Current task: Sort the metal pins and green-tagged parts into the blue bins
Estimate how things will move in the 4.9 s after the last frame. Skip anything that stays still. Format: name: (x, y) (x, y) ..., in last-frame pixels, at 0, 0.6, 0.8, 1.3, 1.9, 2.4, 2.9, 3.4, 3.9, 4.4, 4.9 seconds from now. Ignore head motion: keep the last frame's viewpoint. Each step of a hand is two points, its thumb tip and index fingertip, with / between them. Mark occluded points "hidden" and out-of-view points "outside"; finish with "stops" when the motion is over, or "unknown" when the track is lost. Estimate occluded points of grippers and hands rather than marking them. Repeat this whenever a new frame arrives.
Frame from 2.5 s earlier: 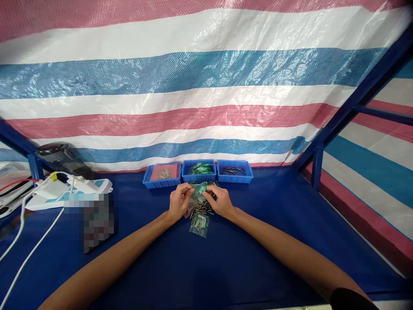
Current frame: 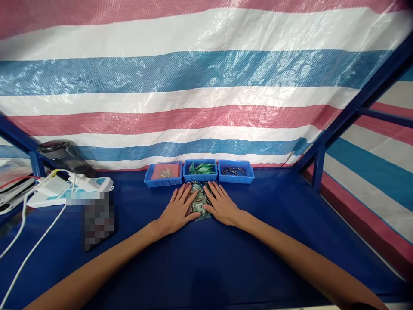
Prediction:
left hand: (199, 213)/(199, 190) (195, 218)/(194, 199) (194, 219)/(193, 203) (194, 199)/(195, 195) (195, 181)/(198, 181) (202, 190)/(204, 191) (199, 191)/(202, 189) (198, 189)/(199, 190) stops
right hand: (203, 206)/(203, 187) (206, 206)/(203, 198) (203, 214)/(201, 203) (206, 199)/(206, 197) (206, 191)/(206, 193) (207, 189)/(207, 188) (207, 190)/(204, 191) stops

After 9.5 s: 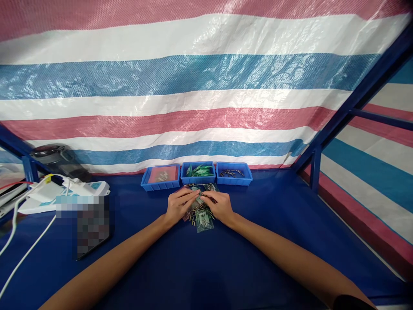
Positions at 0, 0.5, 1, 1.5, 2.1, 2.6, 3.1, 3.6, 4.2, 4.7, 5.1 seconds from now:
right hand: (203, 197)/(200, 195) (204, 196)/(200, 194) (204, 196)/(200, 194) (203, 198)/(199, 194) (202, 200)/(198, 197) (201, 199)/(198, 199) (202, 199)/(203, 206) (203, 199)/(205, 208) (204, 197)/(205, 206) (204, 199)/(203, 205) (202, 200)/(201, 204)

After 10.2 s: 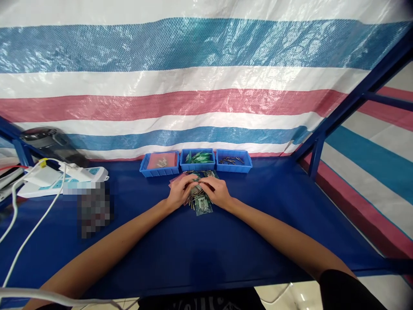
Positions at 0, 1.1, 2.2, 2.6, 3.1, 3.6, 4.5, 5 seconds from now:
small green zip bag of parts: (203, 205) (203, 205) (203, 205) (203, 205) (203, 205) (203, 214) (199, 178) (202, 178)
small bunch of dark metal pins: (206, 183) (208, 185) (204, 187) (222, 161) (224, 163) (229, 161) stops
left hand: (196, 184)/(196, 178) (190, 180)/(197, 176) (196, 183)/(196, 185) (191, 179)/(189, 190) (190, 179)/(191, 187) (189, 178)/(190, 186) (197, 180)/(197, 176) (197, 182)/(194, 169)
right hand: (202, 186)/(198, 184) (204, 183)/(208, 193) (201, 188)/(199, 191) (224, 163)/(219, 170) (216, 159)/(214, 168) (201, 204)/(204, 196) (207, 175)/(203, 180) (206, 180)/(210, 188)

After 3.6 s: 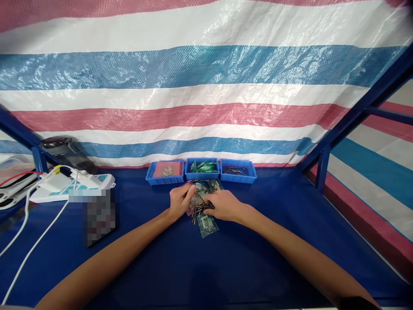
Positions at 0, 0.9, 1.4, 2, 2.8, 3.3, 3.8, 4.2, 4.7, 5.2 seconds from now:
small green zip bag of parts: (207, 225) (204, 187) (206, 187) stops
left hand: (194, 187)/(194, 195) (201, 188)/(202, 184) (201, 191)/(199, 178) (200, 189)/(201, 188) (201, 191)/(200, 191) (202, 191)/(201, 192) (202, 192)/(200, 194) (200, 190)/(201, 189) (202, 192)/(202, 190) (203, 193)/(204, 189)
right hand: (204, 213)/(208, 205) (211, 184)/(208, 189) (210, 189)/(215, 197) (209, 190)/(209, 192) (210, 190)/(211, 194) (210, 190)/(212, 196) (210, 190)/(212, 197) (208, 191)/(207, 191) (209, 191)/(212, 197) (209, 192)/(206, 190)

